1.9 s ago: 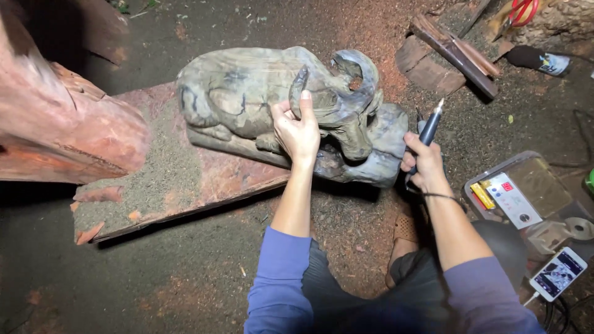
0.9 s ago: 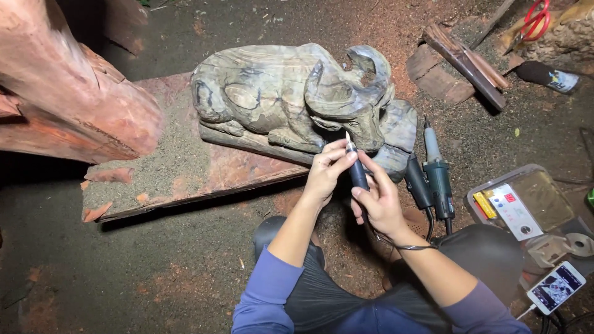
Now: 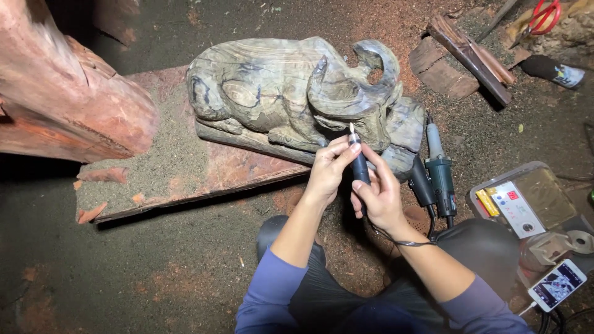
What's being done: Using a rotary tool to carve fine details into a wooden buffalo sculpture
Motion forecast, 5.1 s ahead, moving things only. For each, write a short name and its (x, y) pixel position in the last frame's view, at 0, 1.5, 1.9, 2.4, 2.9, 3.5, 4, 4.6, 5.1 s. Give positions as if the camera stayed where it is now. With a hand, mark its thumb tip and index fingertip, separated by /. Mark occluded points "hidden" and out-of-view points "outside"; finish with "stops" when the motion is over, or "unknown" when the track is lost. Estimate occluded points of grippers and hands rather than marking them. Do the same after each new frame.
dark pen-shaped rotary carving tool: (360, 167) (367, 179) (364, 175) (357, 176) (349, 171) (351, 171) (362, 174) (385, 187) (374, 179)
left hand: (359, 147)/(362, 146) (358, 141)/(377, 141) (356, 140)/(378, 140) (352, 135)/(371, 136) (348, 127)/(368, 132) (353, 127)/(368, 132) (360, 137)/(381, 142) (378, 154)/(393, 151) (360, 148)/(377, 149)
right hand: (354, 182)/(364, 145) (348, 175)/(350, 156) (345, 168)/(346, 151) (343, 172)/(347, 153) (337, 162)/(341, 144) (337, 163)/(342, 145) (344, 167)/(351, 147) (364, 194)/(374, 171) (354, 180)/(363, 161)

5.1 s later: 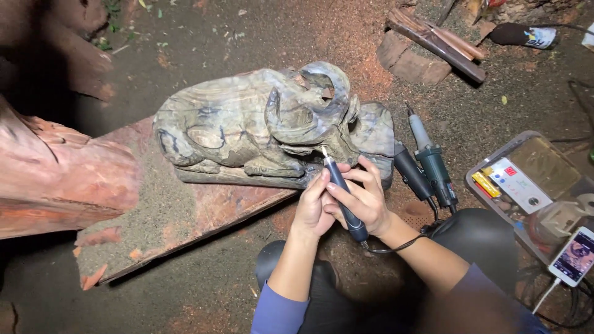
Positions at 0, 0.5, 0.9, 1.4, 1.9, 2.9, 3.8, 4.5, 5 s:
dark pen-shaped rotary carving tool: (344, 199) (351, 199) (400, 194) (368, 212) (363, 203) (370, 197) (395, 162) (399, 198) (365, 173)
left hand: (327, 169)/(345, 165) (332, 170)/(351, 167) (362, 169)/(377, 159) (341, 177)/(358, 177) (343, 163)/(360, 158) (346, 161)/(357, 160) (352, 143)/(364, 155) (369, 154)/(382, 156) (354, 159)/(366, 160)
right hand: (323, 205)/(326, 186) (332, 206)/(336, 184) (389, 200)/(376, 171) (341, 204)/(344, 183) (339, 191)/(339, 168) (348, 187)/(350, 166) (373, 156)/(363, 136) (376, 195)/(376, 162) (374, 188)/(370, 154)

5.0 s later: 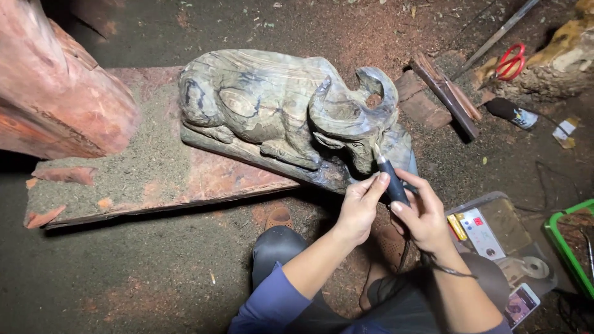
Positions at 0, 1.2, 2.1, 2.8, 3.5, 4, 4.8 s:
dark pen-shaped rotary carving tool: (394, 187) (390, 191) (384, 193) (377, 203) (373, 203) (372, 202) (357, 188)
left hand: (392, 171)/(400, 175) (383, 178)/(392, 184) (378, 182)/(385, 189) (372, 190)/(381, 195) (370, 188)/(376, 197) (369, 186)/(377, 191) (355, 171)/(361, 176)
right hand: (397, 204)/(400, 172) (393, 203)/(390, 173) (384, 209)/(383, 175) (378, 218)/(378, 186) (376, 219)/(376, 189) (365, 216)/(376, 184) (352, 200)/(361, 172)

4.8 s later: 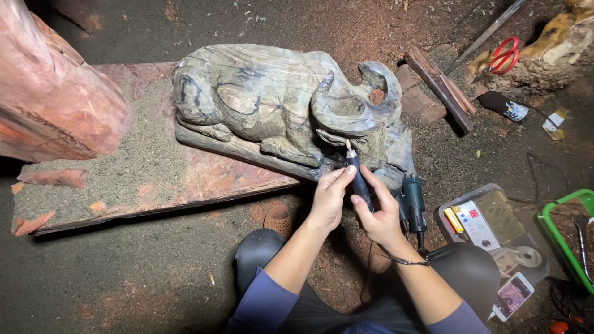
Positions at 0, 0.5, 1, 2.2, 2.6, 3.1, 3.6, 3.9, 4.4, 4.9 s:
dark pen-shaped rotary carving tool: (360, 183) (358, 185) (361, 184) (372, 177) (371, 176) (373, 177) (373, 176) (369, 188) (369, 183) (370, 175)
right hand: (355, 195)/(364, 166) (352, 197)/(356, 168) (356, 197)/(360, 168) (374, 193)/(363, 158) (373, 192)/(362, 158) (376, 194)/(365, 160) (377, 190)/(367, 156) (367, 206)/(363, 171) (369, 198)/(362, 164) (373, 189)/(363, 153)

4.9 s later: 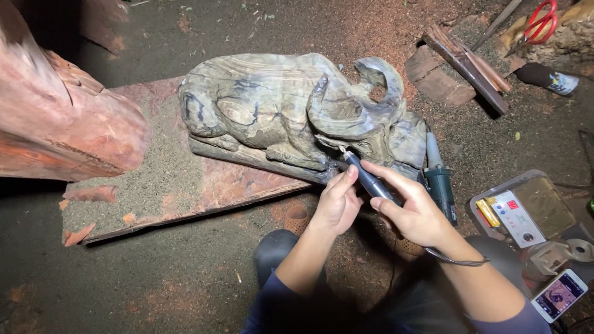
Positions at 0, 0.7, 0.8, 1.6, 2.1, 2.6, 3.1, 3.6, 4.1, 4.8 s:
dark pen-shaped rotary carving tool: (372, 182) (373, 188) (364, 186) (346, 182) (344, 180) (358, 182) (362, 181) (369, 185) (366, 181) (361, 178)
left hand: (357, 167)/(369, 169) (359, 175)/(365, 179) (354, 171)/(358, 180) (339, 163)/(345, 168) (338, 162)/(343, 166) (354, 168)/(359, 172) (358, 165)/(362, 172) (366, 169)/(367, 177) (365, 167)/(366, 175) (356, 166)/(356, 167)
right hand: (374, 198)/(362, 161) (371, 207)/(367, 170) (363, 204)/(361, 168) (343, 198)/(344, 162) (340, 196)/(340, 158) (355, 202)/(357, 163) (360, 202)/(361, 163) (363, 203)/(366, 164) (364, 199)/(368, 162) (356, 188)/(365, 162)

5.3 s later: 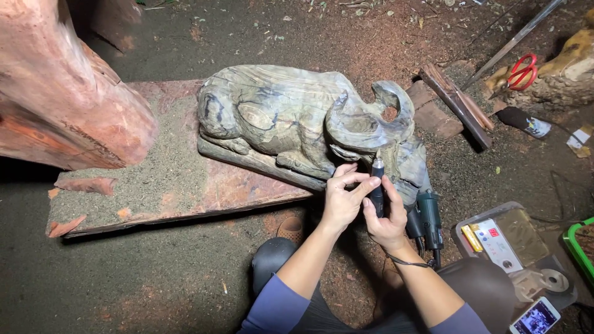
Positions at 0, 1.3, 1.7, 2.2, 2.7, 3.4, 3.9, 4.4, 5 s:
dark pen-shaped rotary carving tool: (376, 188) (378, 190) (375, 188) (376, 189) (363, 189) (370, 208) (377, 193) (380, 189) (375, 196)
left hand: (377, 180)/(371, 176) (378, 178)/(372, 177) (375, 177)/(370, 177) (374, 180)/(368, 180) (362, 178)/(360, 179) (365, 195)/(370, 197) (374, 177)/(376, 182) (377, 175)/(378, 178) (371, 181)/(376, 183)
right hand: (368, 198)/(387, 177) (371, 199)/(386, 176) (368, 198)/(384, 175) (369, 199)/(384, 176) (355, 199)/(364, 176) (363, 223)/(372, 192) (372, 207)/(384, 175) (374, 204)/(388, 172) (368, 214)/(378, 180)

